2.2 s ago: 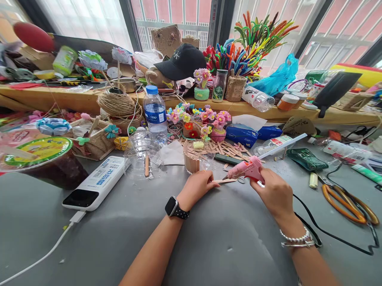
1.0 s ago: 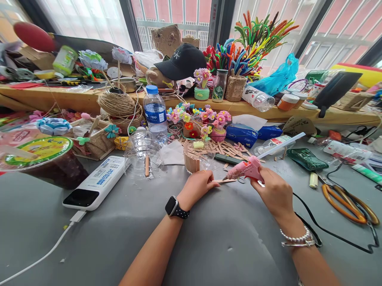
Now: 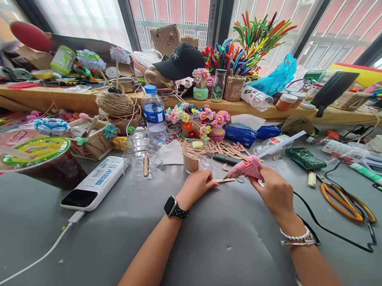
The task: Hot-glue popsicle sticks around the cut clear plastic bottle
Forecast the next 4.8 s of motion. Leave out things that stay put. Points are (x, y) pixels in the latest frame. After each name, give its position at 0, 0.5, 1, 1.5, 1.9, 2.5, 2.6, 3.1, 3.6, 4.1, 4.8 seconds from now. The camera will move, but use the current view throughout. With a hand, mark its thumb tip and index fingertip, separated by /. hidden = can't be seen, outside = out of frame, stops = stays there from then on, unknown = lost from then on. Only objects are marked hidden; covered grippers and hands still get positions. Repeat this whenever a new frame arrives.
pink hot glue gun: (248, 168) (251, 166) (259, 163) (275, 160) (276, 159) (259, 168) (259, 169) (263, 175) (263, 178) stops
wooden popsicle stick: (223, 180) (223, 180) (223, 180) (227, 170) (224, 157) (203, 144) (202, 143) (202, 143) (215, 157) stops
left hand: (218, 184)/(210, 184) (218, 184)/(211, 184) (219, 183)/(212, 183) (220, 175)/(212, 178) (211, 166)/(206, 169) (195, 156)/(193, 160) (194, 155)/(191, 159) (193, 156)/(190, 159) (207, 167)/(202, 168) (206, 168)/(202, 170) (207, 168)/(205, 169)
right hand: (254, 175)/(255, 166) (256, 175)/(258, 166) (256, 173)/(266, 174) (264, 168)/(277, 176) (265, 167)/(277, 177) (255, 176)/(264, 182) (256, 178)/(265, 183) (260, 181)/(268, 188) (265, 175)/(270, 177) (268, 171)/(269, 173) (227, 165)/(227, 156)

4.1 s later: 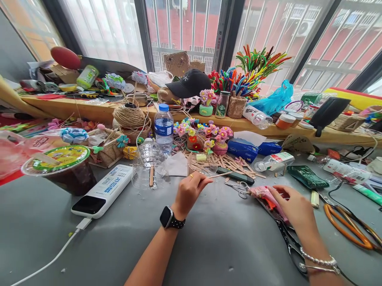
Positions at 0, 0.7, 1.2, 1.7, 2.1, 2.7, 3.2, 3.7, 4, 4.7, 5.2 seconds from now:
wooden popsicle stick: (220, 175) (221, 173) (214, 177) (213, 178) (213, 179) (215, 177) (215, 177) (239, 164) (243, 156) (223, 157) (228, 158)
cut clear plastic bottle partly covered in popsicle sticks: (201, 168) (201, 168) (201, 168) (201, 168) (201, 168) (201, 168) (201, 168) (201, 168) (201, 171) (209, 178) (208, 175)
left hand: (211, 181)/(206, 183) (211, 181)/(209, 182) (211, 182)/(211, 183) (209, 181)/(210, 183) (209, 180)/(210, 181) (210, 181)/(212, 181) (210, 180)/(211, 179) (205, 181)/(183, 152) (205, 183)/(187, 155) (214, 185)/(202, 163) (211, 186)/(201, 162)
right hand: (270, 188)/(272, 190) (230, 180)/(231, 171) (216, 176)/(215, 177) (214, 178)/(215, 179) (215, 179)/(215, 180) (216, 176)/(218, 180) (219, 175)/(220, 178) (247, 163)/(251, 163) (261, 154)/(264, 154) (241, 156)/(241, 160) (245, 156)/(244, 161)

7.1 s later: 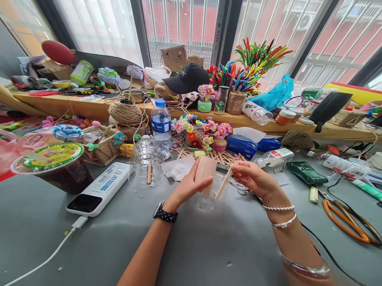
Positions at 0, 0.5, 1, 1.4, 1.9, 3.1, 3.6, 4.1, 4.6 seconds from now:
right hand: (232, 167)/(236, 171) (229, 169)/(232, 171) (228, 168)/(233, 171) (229, 167)/(233, 170) (227, 167)/(232, 172) (226, 166)/(228, 170) (225, 165)/(226, 169) stops

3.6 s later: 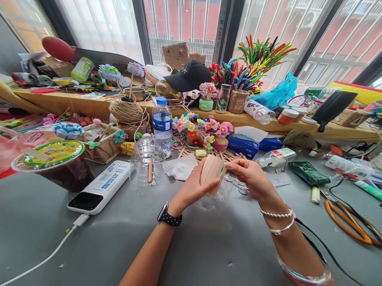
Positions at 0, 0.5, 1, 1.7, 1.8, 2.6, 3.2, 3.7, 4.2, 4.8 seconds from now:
cut clear plastic bottle partly covered in popsicle sticks: (214, 177) (214, 177) (214, 176) (214, 175) (214, 176) (215, 175) (215, 174) (215, 174) (217, 160) (214, 161)
right hand: (227, 164)/(228, 169) (225, 164)/(227, 168) (224, 163)/(226, 167) (221, 167)/(224, 165) (220, 169)/(224, 166) (219, 171)/(226, 175) (220, 172)/(226, 175) (220, 171)/(227, 175) (227, 162)/(231, 167) (233, 154)/(230, 167)

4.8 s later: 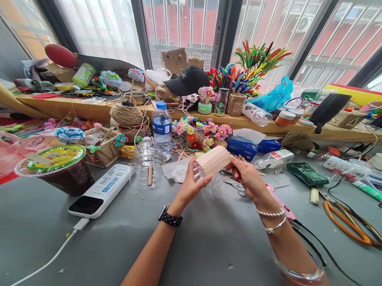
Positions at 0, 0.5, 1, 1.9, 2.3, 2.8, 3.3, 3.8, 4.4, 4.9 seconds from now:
cut clear plastic bottle partly covered in popsicle sticks: (213, 163) (213, 163) (214, 162) (213, 165) (214, 165) (214, 165) (221, 168) (224, 171) (225, 172) (222, 168)
left hand: (211, 175)/(197, 156) (210, 174)/(197, 155) (210, 175)/(197, 155) (211, 181)/(199, 155) (211, 181)/(199, 155) (211, 181)/(198, 155) (215, 188)/(207, 158) (218, 191)/(211, 160) (220, 194)/(214, 161) (219, 190)/(211, 161)
right hand: (231, 156)/(228, 169) (228, 158)/(228, 170) (225, 164)/(227, 171) (229, 161)/(231, 167) (231, 159)/(230, 166) (234, 157)/(231, 164) (237, 157)/(237, 167) (239, 156)/(244, 169) (239, 156)/(243, 169) (237, 159)/(236, 162)

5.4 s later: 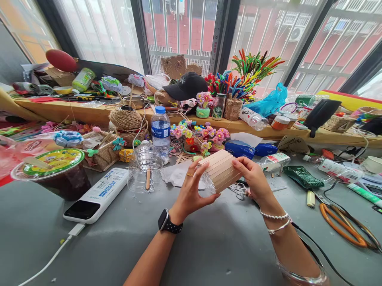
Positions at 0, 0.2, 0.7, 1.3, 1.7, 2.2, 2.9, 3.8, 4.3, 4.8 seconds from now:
cut clear plastic bottle partly covered in popsicle sticks: (220, 171) (219, 171) (218, 170) (219, 170) (216, 169) (209, 164) (206, 164) (212, 167) (212, 167) (208, 163)
left hand: (217, 194)/(210, 165) (216, 193)/(213, 169) (214, 191)/(215, 172) (214, 190)/(207, 164) (212, 189)/(207, 165) (191, 169)/(197, 156) (203, 175)/(183, 158) (209, 179)/(191, 158) (210, 180)/(191, 158) (193, 166)/(193, 160)
right hand: (234, 162)/(234, 166) (234, 162)/(234, 166) (231, 163)/(234, 167) (230, 163)/(233, 166) (227, 165)/(233, 169) (215, 180)/(218, 180) (236, 158)/(226, 154) (233, 158)/(220, 160) (232, 159)/(215, 159) (247, 157)/(224, 150)

